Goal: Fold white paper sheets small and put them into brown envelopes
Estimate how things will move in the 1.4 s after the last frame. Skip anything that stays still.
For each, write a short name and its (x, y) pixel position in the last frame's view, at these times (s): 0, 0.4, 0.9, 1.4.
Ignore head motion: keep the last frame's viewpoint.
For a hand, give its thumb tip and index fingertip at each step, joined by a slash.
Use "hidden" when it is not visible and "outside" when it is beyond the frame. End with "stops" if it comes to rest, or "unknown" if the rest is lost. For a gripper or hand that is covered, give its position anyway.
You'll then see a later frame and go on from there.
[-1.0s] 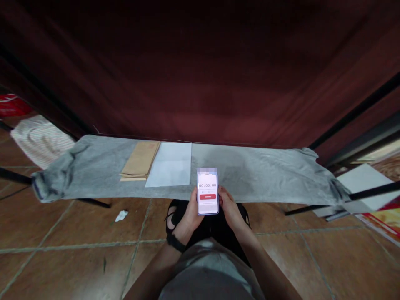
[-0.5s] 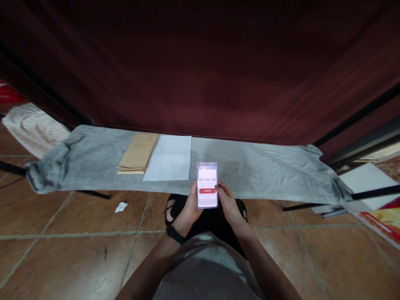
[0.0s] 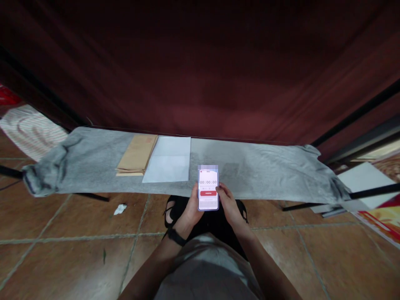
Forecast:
smartphone in a lavender case: (208, 188) (214, 184) (231, 171) (241, 163)
left hand: (200, 182)/(210, 183) (204, 178)/(214, 180) (215, 170)/(216, 170) (207, 191)/(212, 180)
right hand: (217, 188)/(214, 185) (226, 182)/(219, 180) (240, 169)/(234, 171) (250, 160)/(244, 162)

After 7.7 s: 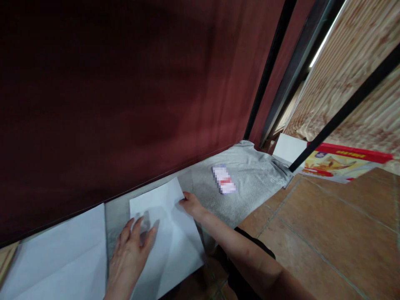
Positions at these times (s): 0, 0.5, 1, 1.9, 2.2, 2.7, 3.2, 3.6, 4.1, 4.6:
white paper sheet: (166, 238) (162, 229) (164, 228) (163, 228) (164, 226) (162, 229) (163, 228) (162, 228) (163, 229) (160, 235)
left hand: (153, 230)/(145, 219) (148, 237)/(143, 224) (171, 233)/(167, 217) (177, 235)/(170, 220) (173, 237)/(166, 221) (165, 209)/(162, 199) (144, 224)/(134, 216) (150, 250)/(140, 236) (135, 239)/(130, 231) (135, 218)/(131, 220)

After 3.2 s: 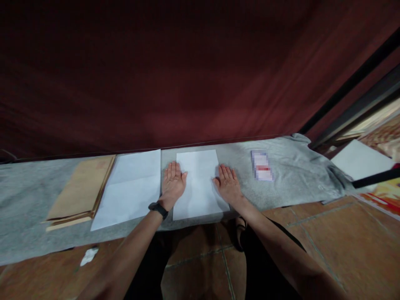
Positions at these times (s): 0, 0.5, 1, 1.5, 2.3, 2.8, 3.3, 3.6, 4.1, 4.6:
white paper sheet: (199, 182) (198, 182) (199, 183) (195, 187) (191, 141) (197, 194) stops
left hand: (186, 174)/(179, 165) (188, 193)/(182, 181) (179, 181)/(176, 174) (182, 166)/(178, 167) (162, 141)/(161, 139) (166, 210)/(181, 209) (168, 213)/(185, 200) (182, 208)/(195, 198) (187, 188)/(187, 176) (167, 224)/(181, 212)
right hand: (214, 179)/(218, 168) (209, 193)/(211, 180) (220, 181)/(221, 171) (216, 171)/(216, 168) (223, 141)/(221, 135) (227, 203)/(212, 195) (232, 213)/(212, 204) (229, 217)/(213, 206) (230, 216)/(212, 205) (229, 210)/(215, 206)

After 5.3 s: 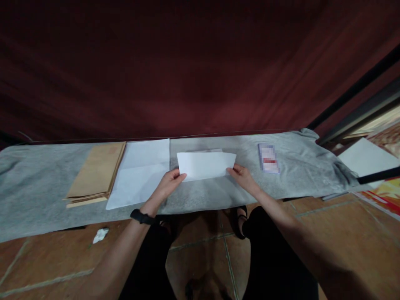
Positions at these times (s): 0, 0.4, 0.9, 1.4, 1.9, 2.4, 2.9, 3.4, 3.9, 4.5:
white paper sheet: (206, 166) (206, 166) (203, 181) (200, 169) (200, 164) stops
right hand: (228, 170)/(225, 172) (224, 171)/(222, 171) (231, 192)/(218, 187) (223, 174)/(223, 180) (219, 166)/(221, 168) (218, 159)/(222, 158) (199, 166)/(201, 155) (199, 168)/(200, 157) (203, 167)/(200, 157) (213, 162)/(215, 153)

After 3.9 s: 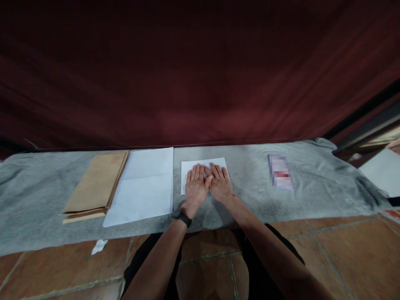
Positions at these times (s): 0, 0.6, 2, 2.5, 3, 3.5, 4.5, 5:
white paper sheet: (204, 174) (205, 175) (204, 175) (207, 175) (205, 176) (205, 174) (206, 170) (213, 168)
left hand: (209, 178)/(203, 168) (196, 177)/(187, 167) (199, 174)/(191, 164) (196, 176)/(188, 166) (196, 175)/(188, 166) (209, 178)/(203, 167) (193, 169)/(191, 161) (200, 175)/(195, 165)
right hand: (209, 180)/(206, 168) (220, 174)/(222, 164) (212, 170)/(213, 160) (225, 170)/(230, 160) (211, 180)/(213, 168) (214, 180)/(217, 167) (200, 188)/(202, 169) (227, 166)/(220, 164)

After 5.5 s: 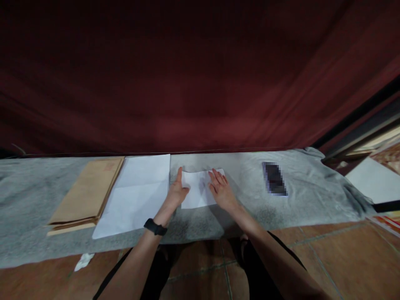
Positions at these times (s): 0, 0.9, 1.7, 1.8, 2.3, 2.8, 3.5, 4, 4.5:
left hand: (187, 186)/(179, 168) (197, 189)/(188, 177) (202, 188)/(199, 175) (199, 187)/(195, 175) (194, 189)/(187, 177) (194, 189)/(187, 177) (195, 189)/(188, 177) (206, 192)/(206, 179) (206, 204)/(207, 190)
right hand: (211, 184)/(209, 174) (218, 186)/(218, 175) (206, 186)/(207, 175) (208, 186)/(209, 174) (226, 181)/(228, 174) (224, 182)/(225, 184) (215, 183)/(215, 175) (210, 191)/(207, 181) (215, 188)/(217, 177)

